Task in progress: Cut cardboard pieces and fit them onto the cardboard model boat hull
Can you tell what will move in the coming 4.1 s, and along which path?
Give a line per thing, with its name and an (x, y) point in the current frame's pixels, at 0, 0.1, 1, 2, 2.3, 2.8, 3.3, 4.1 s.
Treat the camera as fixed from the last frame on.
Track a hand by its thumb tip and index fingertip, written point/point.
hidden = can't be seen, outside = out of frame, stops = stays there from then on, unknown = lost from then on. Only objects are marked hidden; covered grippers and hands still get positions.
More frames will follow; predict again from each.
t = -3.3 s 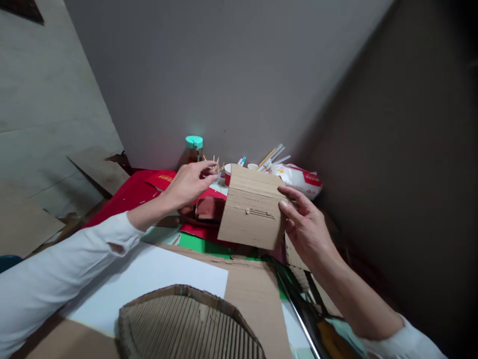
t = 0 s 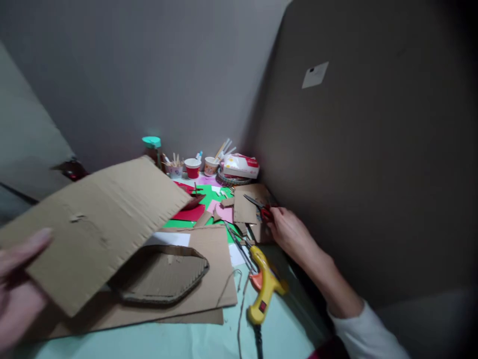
rectangular brown cardboard sheet: hidden (119, 229) (139, 251) (178, 229) (121, 269) (119, 256) (126, 253) (140, 257)
red-handled scissors: (262, 209) (262, 209) (266, 204) (274, 249) (261, 277) (243, 315) (238, 320) (243, 320)
right hand: (271, 225)/(271, 220) (267, 220)/(270, 215) (267, 202)/(271, 195) (240, 240)/(244, 229) (225, 275)/(225, 253) (214, 356)/(216, 292) outside/(217, 301) (226, 337)/(222, 312)

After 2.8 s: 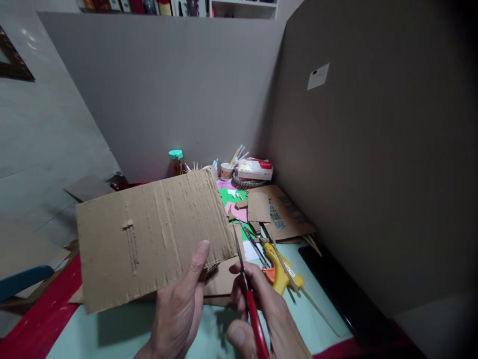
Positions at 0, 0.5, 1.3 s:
rectangular brown cardboard sheet: (153, 237) (157, 235) (167, 238)
left hand: (201, 241)/(197, 237) (204, 236)/(188, 224) (215, 241)/(211, 242)
right hand: (223, 316)/(227, 274) (218, 323)/(227, 280) (234, 310)/(231, 289)

